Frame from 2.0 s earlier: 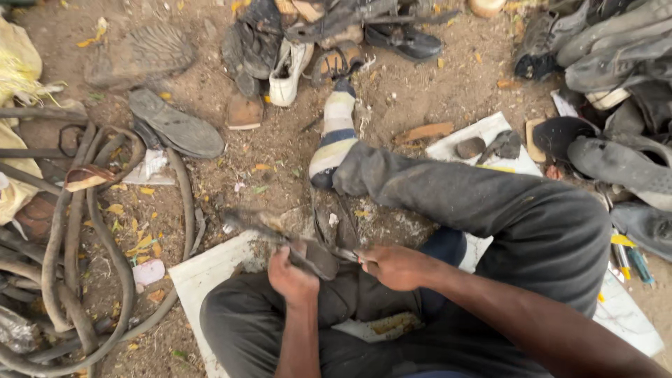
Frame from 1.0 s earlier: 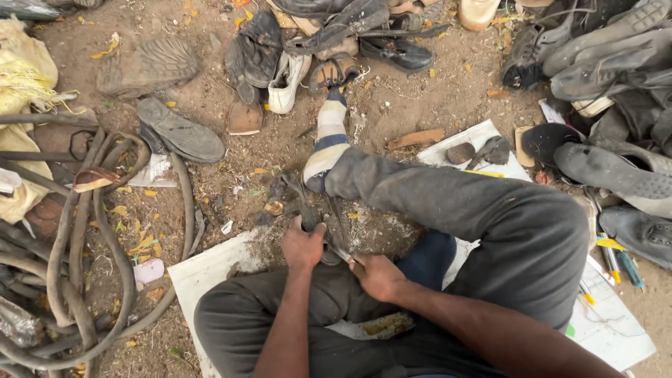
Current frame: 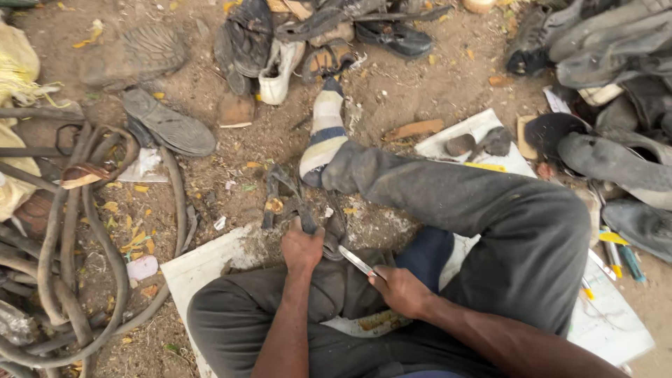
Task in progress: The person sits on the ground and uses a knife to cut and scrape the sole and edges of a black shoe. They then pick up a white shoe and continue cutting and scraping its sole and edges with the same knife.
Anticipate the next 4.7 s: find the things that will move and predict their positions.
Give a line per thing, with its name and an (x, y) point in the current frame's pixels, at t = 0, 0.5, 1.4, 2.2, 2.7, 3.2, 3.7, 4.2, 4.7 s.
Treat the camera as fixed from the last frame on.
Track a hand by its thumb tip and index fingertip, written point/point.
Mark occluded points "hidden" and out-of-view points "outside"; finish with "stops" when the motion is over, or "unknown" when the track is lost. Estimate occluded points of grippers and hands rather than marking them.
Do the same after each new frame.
knife with orange-trimmed handle: (363, 267) (366, 262) (389, 241) (342, 220) (351, 223) (347, 200) (213, 163) (263, 20) (326, 166)
worn black shoe upper: (300, 210) (303, 211) (304, 193) (242, 203) (288, 33) hidden hidden hidden hidden
dark worn shoe sole: (332, 226) (332, 226) (332, 226) (318, 245) (328, 239) (303, 220) hidden hidden hidden
dusty black lace-up shoe: (331, 15) (331, 15) (331, 15) (331, 15) (331, 15) (331, 15) (331, 15) outside (245, 199)
left hand: (320, 228)/(300, 220) (326, 226)/(303, 216) (328, 227)/(304, 202) (172, 175)/(169, 189) (359, 120)/(340, 92) (235, 234)/(226, 231) (262, 206)/(270, 207) (265, 194)/(272, 199) (263, 216)/(256, 216)
right hand: (366, 274)/(371, 274) (377, 278)/(379, 261) (387, 256)/(391, 245) (343, 252)/(350, 228) (349, 254)/(352, 241) (335, 231)/(345, 222) (234, 173)/(235, 138) (284, 33)/(285, 24) (331, 189)/(332, 175)

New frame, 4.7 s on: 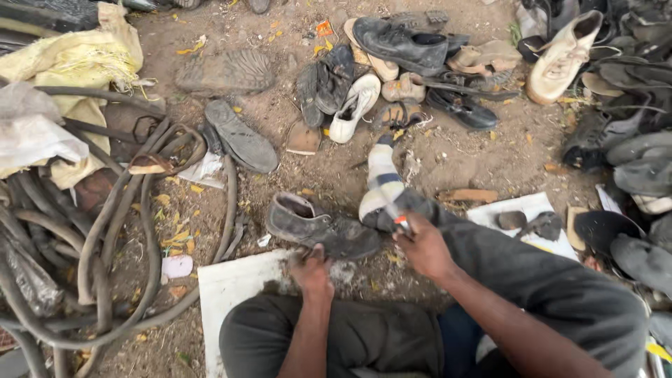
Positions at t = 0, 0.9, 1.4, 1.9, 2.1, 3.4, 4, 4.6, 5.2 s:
knife with orange-trimmed handle: (395, 212) (405, 241) (405, 248) (397, 251) (392, 254) (423, 272) (404, 251) (386, 281) (396, 275)
dusty black lace-up shoe: (320, 228) (326, 233) (333, 227) (335, 226) (335, 225) (333, 223) (338, 226) (341, 220) (346, 226)
left hand: (314, 245)/(307, 244) (340, 232)/(328, 213) (357, 237)/(351, 215) (359, 230)/(354, 210) (358, 225)/(356, 210) (379, 243)/(368, 251) (387, 225)/(379, 233) (374, 215)/(374, 229) (383, 232)/(370, 235)
right hand: (396, 234)/(398, 221) (413, 251)/(416, 250) (419, 263)/(421, 259) (402, 254)/(400, 254) (399, 256)/(396, 255) (432, 288)/(432, 281) (408, 266)/(411, 267) (386, 295)/(387, 291) (401, 289)/(403, 282)

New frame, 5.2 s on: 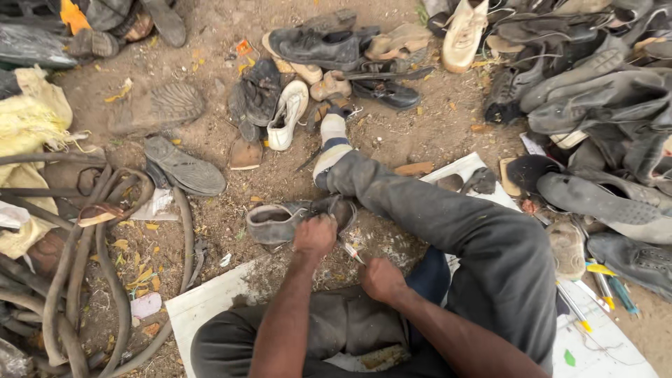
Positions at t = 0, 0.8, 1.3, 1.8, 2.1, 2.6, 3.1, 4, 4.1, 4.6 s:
knife with orange-trimmed handle: (354, 254) (338, 228) (319, 259) (329, 258) (333, 255) (338, 239) (333, 258) (348, 294) (352, 279) (366, 273)
dusty black lace-up shoe: (299, 219) (287, 234) (286, 229) (296, 224) (304, 224) (309, 219) (312, 222) (322, 223) (324, 220) (330, 218)
left hand: (334, 217)/(325, 223) (318, 210)/(314, 222) (304, 204)/(307, 220) (297, 234)/(280, 232) (306, 253)/(290, 247) (323, 247)/(312, 252) (318, 247)/(309, 254) (339, 258)/(323, 263) (344, 255)/(329, 264) (352, 240)/(340, 259)
right hand: (360, 266)/(362, 259) (343, 243)/(348, 243) (324, 265)/(327, 265) (332, 275)/(335, 270) (334, 267)/(336, 267) (339, 253)/(347, 254) (334, 269)/(339, 268) (348, 294)/(352, 302) (350, 287)/(353, 291) (366, 285)/(371, 286)

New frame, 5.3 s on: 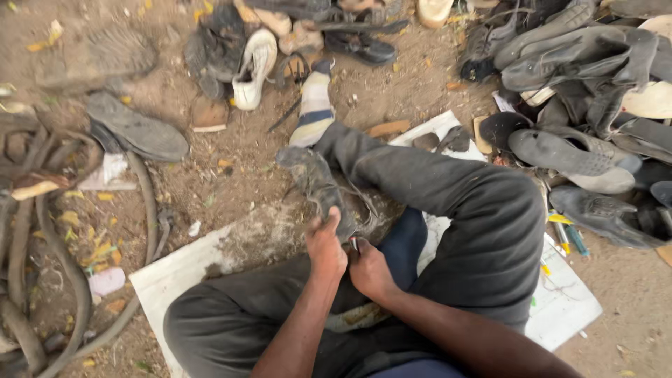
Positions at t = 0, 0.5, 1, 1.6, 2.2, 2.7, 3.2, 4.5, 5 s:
knife with orange-trimmed handle: (355, 245) (340, 246) (323, 241) (278, 184) (328, 234) (307, 225) (349, 256) (338, 256) (349, 247)
dusty black lace-up shoe: (320, 191) (305, 204) (284, 221) (278, 222) (278, 232) (279, 256) (241, 260) (103, 307) (280, 236)
left hand: (331, 212)/(325, 222) (304, 222)/(311, 223) (275, 223)/(251, 213) (274, 209)/(258, 220) (283, 244)/(271, 258) (282, 265)/(274, 273) (244, 269)/(243, 277) (77, 327)/(75, 341) (327, 225)/(298, 208)
right hand: (354, 254)/(356, 251) (339, 252)/(341, 244) (324, 258)/(323, 240) (298, 199)/(299, 195) (346, 246)/(345, 240) (325, 236)/(328, 233) (361, 268)/(357, 252) (360, 280)/(353, 248) (351, 258)/(349, 248)

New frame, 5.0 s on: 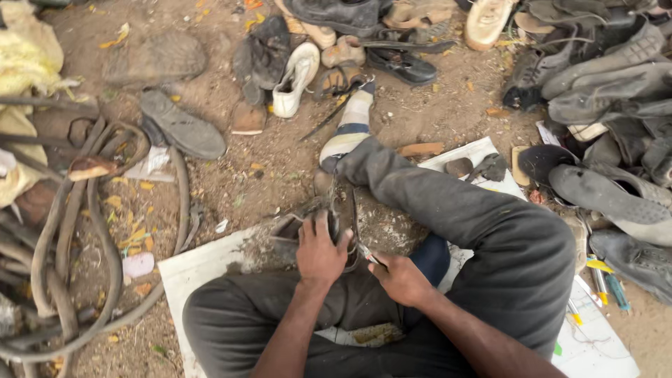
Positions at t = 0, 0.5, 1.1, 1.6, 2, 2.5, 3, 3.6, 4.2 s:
knife with orange-trimmed handle: (371, 257) (357, 254) (365, 240) (369, 222) (360, 233) (350, 257) (349, 229) (352, 249) (322, 213)
brown shoe sole with grid heel: (338, 210) (338, 210) (338, 210) (320, 224) hidden hidden hidden hidden hidden
white shoe: (296, 79) (296, 79) (296, 79) (296, 79) (296, 79) (296, 79) (301, 196) (314, 191) (309, 191)
left hand: (352, 232)/(327, 211) (325, 241)/(313, 225) (521, 191)/(522, 143) (305, 240)/(308, 242) (241, 237)/(241, 237) (309, 97)/(292, 85) (292, 219)/(281, 213) (306, 223)/(299, 216) (308, 221)/(305, 218)
right hand: (372, 268)/(371, 258) (361, 268)/(358, 258) (376, 268)/(372, 252) (374, 247)/(373, 221) (367, 255)/(367, 232) (360, 278)/(359, 252) (356, 248)/(356, 235) (361, 272)/(362, 250) (332, 233)/(333, 210)

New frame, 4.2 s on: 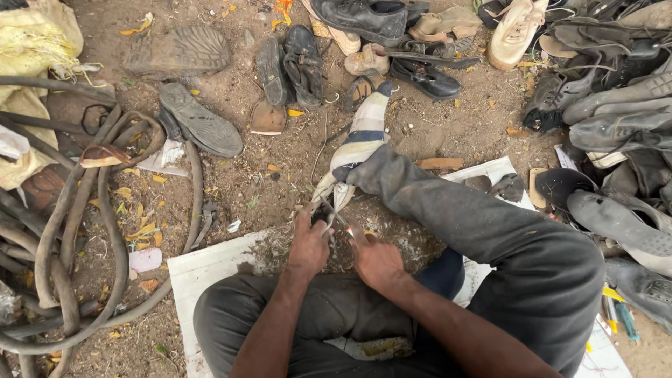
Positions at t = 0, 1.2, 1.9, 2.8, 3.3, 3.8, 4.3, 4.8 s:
knife with orange-trimmed handle: (344, 224) (332, 203) (350, 222) (349, 235) (339, 236) (345, 233) (335, 237) (343, 262)
left hand: (330, 231)/(327, 227) (328, 233)/(329, 225) (328, 229)/(331, 221) (325, 215)/(322, 216) (325, 218)/(322, 213) (327, 217)/(323, 213) (325, 220)/(323, 216) (330, 219)/(329, 217)
right hand: (354, 244)/(355, 221) (358, 223)/(359, 222) (370, 245)/(362, 219) (361, 254)/(357, 240) (346, 246)/(354, 246) (354, 252)/(354, 254) (341, 244)/(349, 262) (342, 258)/(349, 281)

